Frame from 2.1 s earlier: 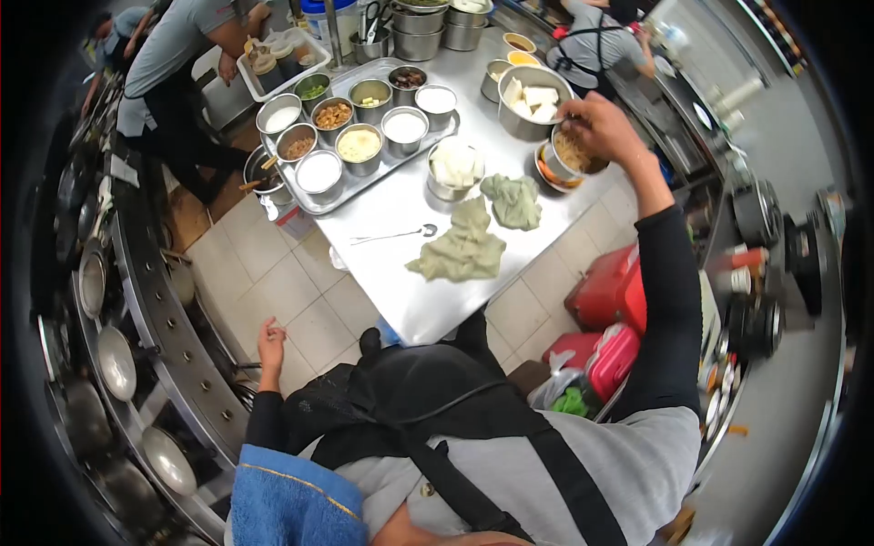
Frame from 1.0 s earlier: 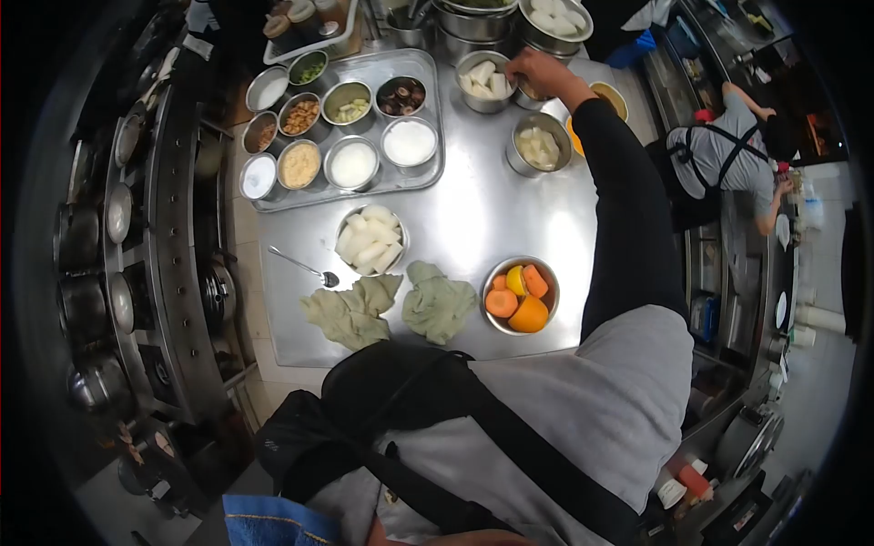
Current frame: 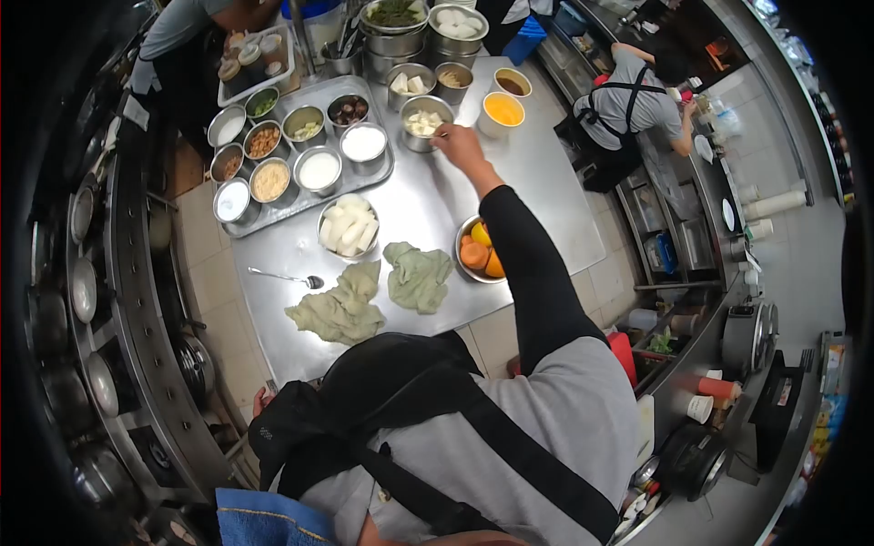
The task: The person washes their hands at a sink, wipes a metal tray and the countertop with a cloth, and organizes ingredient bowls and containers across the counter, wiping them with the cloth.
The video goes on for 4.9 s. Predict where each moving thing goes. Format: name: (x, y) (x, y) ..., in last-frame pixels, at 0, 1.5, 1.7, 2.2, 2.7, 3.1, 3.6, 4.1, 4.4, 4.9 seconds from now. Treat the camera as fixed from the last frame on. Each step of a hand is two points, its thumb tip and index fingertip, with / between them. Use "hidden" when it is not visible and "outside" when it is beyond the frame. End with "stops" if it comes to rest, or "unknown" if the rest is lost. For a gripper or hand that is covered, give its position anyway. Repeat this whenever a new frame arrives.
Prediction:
steel container of white vegetable slices: (348, 227) (348, 227) (362, 224) (471, 140) (463, 106) stops
green cloth: (417, 277) (417, 277) (417, 277) (417, 277) (417, 277) (385, 206) (550, 211) hidden hidden hidden
steel container of white powder: (318, 172) (318, 172) (318, 172) (318, 172) (318, 172) (318, 172) (318, 172) (318, 172) (323, 168) (360, 213)
steel container of white granules: (363, 146) (363, 146) (363, 146) (363, 146) (363, 146) (363, 146) (363, 146) (363, 146) (355, 145) (418, 191)
left hand: (275, 395)/(275, 395) (304, 257)/(312, 256) (324, 229)/(340, 233) (313, 251)/(320, 245) (334, 328)/(318, 311) (380, 332)/(370, 307) (276, 333)/(270, 322) (319, 232)/(287, 193) (333, 189)/(304, 145) (363, 230)/(356, 183)
right hand: (434, 141)/(438, 137) (383, 201)/(383, 207) (388, 207)/(390, 211) (494, 144)/(489, 150) (448, 177)/(445, 175) (402, 218)/(385, 219) (549, 198)/(560, 190) (413, 164)/(422, 121) (352, 170)/(360, 121) (425, 212)/(416, 168)

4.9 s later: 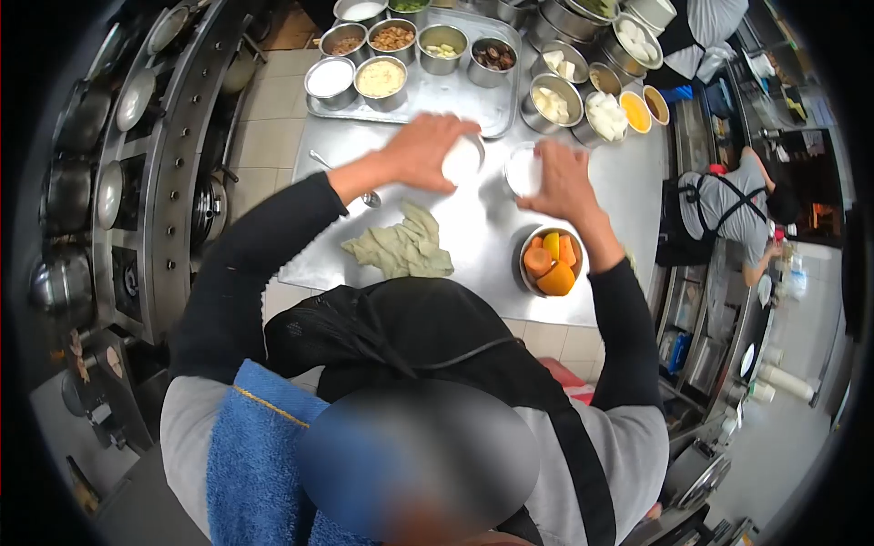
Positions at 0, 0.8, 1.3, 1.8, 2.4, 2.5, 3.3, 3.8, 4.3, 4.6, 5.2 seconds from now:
metal spoon: (363, 194) (363, 194) (363, 194) (363, 194) (379, 168) (458, 203) (477, 188) (485, 182) stops
steel container of white powder: (459, 160) (470, 180) stops
steel container of white granules: (526, 172) (525, 192) stops
steel container of fine white seasoning: (330, 81) (339, 76) (359, 137) (359, 145) stops
steel container of yellow powder: (381, 82) (374, 78) (408, 159) (417, 156) stops
steel container of brown minced food: (344, 42) (344, 42) (344, 42) (344, 42) (344, 42) (344, 42) (344, 42) (344, 42) (342, 47) (339, 53) (299, 36)
steel container of nuts: (392, 40) (392, 40) (392, 40) (392, 40) (392, 40) (392, 40) (392, 40) (392, 40) (383, 39) (384, 42) (363, 45)
left hand: (455, 179)/(474, 130) (342, 90)/(323, 51) (351, 159)/(358, 107) (325, 182)/(329, 176) (390, 206)/(401, 193) (399, 210)/(410, 193) (339, 199)/(333, 180) (319, 89)/(335, 93) (330, 50)/(324, 41) (321, 56)/(320, 50) (281, 45)/(280, 37)
right hand: (523, 198)/(539, 152) (356, 97)/(383, 54) (396, 174)/(404, 130) (354, 243)/(359, 237) (414, 226)/(414, 209) (476, 219)/(476, 206) (624, 244)/(622, 248) (530, 76)/(538, 57) (376, 57)/(391, 18) (378, 58)/(388, 20) (364, 64)/(369, 25)

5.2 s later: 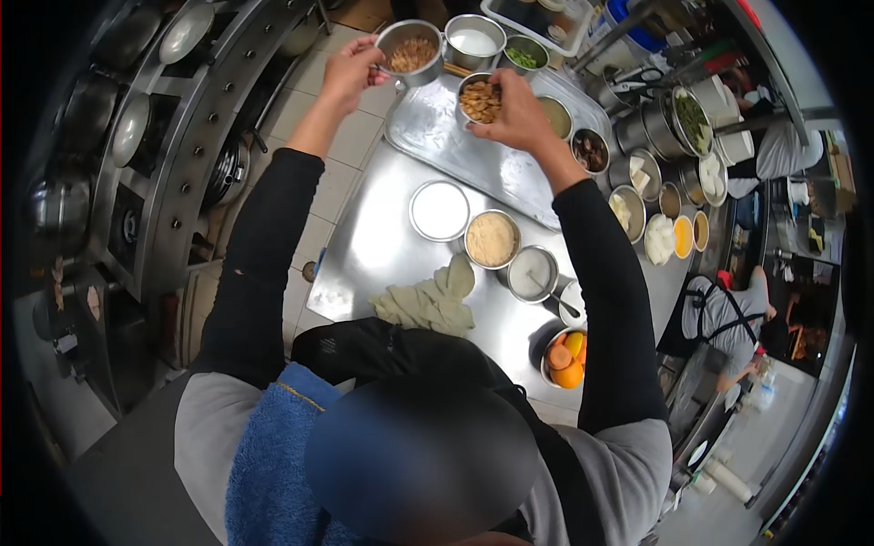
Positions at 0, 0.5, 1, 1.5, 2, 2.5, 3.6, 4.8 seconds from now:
steel container of brown minced food: (410, 53) (481, 102) (478, 98) (352, 262) (360, 283) stops
steel container of nuts: (481, 101) (472, 133) (469, 132) (422, 206) (382, 274) stops
steel container of pale green slices: (553, 117) (553, 117) (553, 117) (553, 117) (542, 122) (479, 120) (480, 83) (645, 297)
steel container of chopped scallions: (523, 57) (523, 57) (523, 57) (523, 57) (523, 57) (527, 60) (518, 139) (663, 296)
left hand: (386, 56)/(386, 43) (463, 84)/(463, 76) (454, 75)/(451, 82) (316, 244)/(337, 248) (322, 147)/(331, 131) (466, 112)/(459, 101) (465, 82)/(463, 68) (581, 137)/(563, 131)
right hand: (475, 125)/(495, 81) (525, 105)/(519, 116) (514, 84)/(496, 92) (377, 238)/(366, 249) (542, 150)/(566, 94) (532, 75)/(537, 66) (543, 148)/(542, 157) (673, 307)/(668, 300)

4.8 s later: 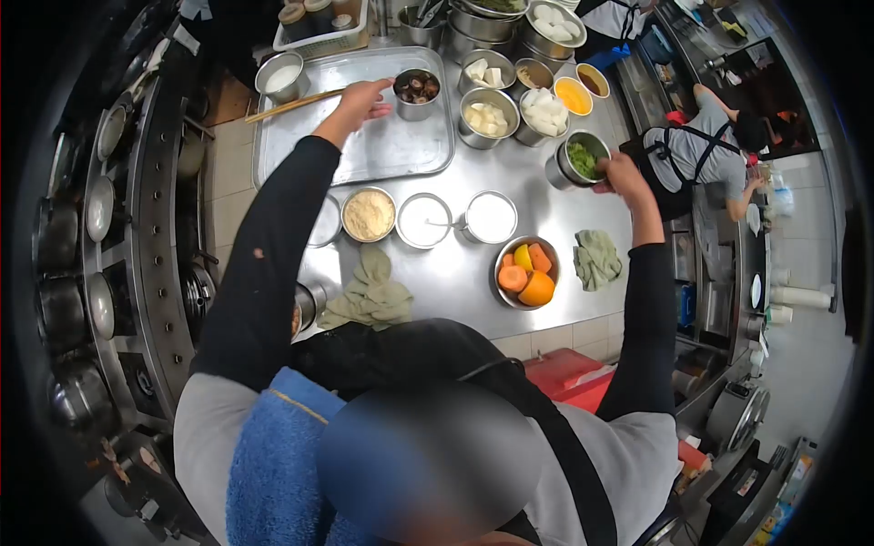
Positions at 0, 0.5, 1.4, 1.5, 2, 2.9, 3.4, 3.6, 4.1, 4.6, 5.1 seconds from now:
steel container of dark mushrooms: (417, 91) (453, 100) (531, 162) stops
steel pot of white slurry: (281, 78) (281, 78) (279, 77) (281, 75) (407, 96) (488, 176) stops
wooden chopsticks: (294, 105) (294, 105) (294, 105) (294, 105) (294, 105) (294, 105) (318, 83) (430, 130) hidden hidden hidden
left hand: (390, 83)/(381, 89) (433, 93)/(426, 86) (270, 89)/(268, 92) (271, 91)/(271, 90) (376, 98)/(369, 88) (374, 122)/(375, 114) (309, 92)/(305, 89) (439, 61)/(453, 74) outside outside (584, 476)/(587, 466)
right hand: (594, 160)/(588, 157) (599, 161)/(589, 165) (564, 184)/(559, 189) (580, 198)/(575, 201) (574, 230)/(572, 228) (598, 314)/(596, 311) (547, 408)/(550, 406) (541, 421)/(553, 410) outside unknown

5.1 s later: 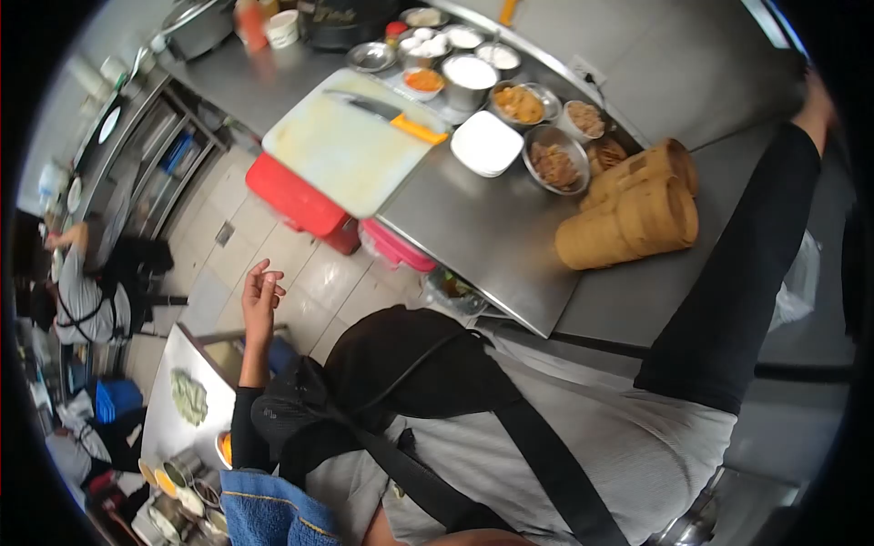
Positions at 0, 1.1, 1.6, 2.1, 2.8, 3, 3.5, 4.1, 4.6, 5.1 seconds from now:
green cloth: (188, 397) (188, 397) (188, 397) (157, 393) (340, 463) (393, 471) (494, 472) outside outside outside
left hand: (269, 275)/(268, 263) (481, 458)/(478, 459) (518, 480)/(519, 477) (520, 519)/(519, 516) outside outside outside outside outside outside

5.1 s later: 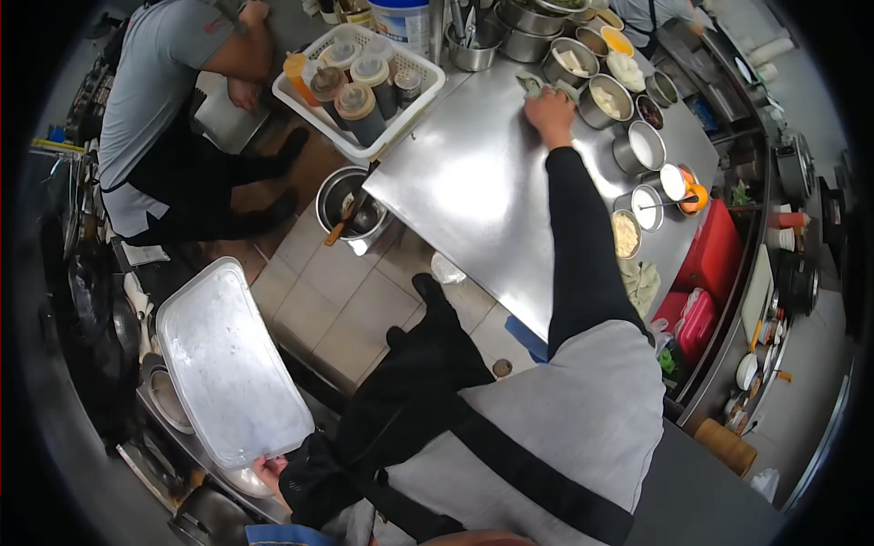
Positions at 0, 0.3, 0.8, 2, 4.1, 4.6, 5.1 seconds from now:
green cloth: (545, 90) (348, 277) (465, 138) (492, 111) (475, 234) (521, 84) (328, 289)
metal tray: (232, 363) (215, 354) (221, 379) hidden hidden hidden (244, 393)
right hand: (534, 96)/(540, 90) (358, 248)/(345, 240) (471, 124)/(464, 125) (497, 133)/(483, 120) (489, 238)/(496, 209) (513, 84)/(514, 76) (320, 280)/(312, 273)

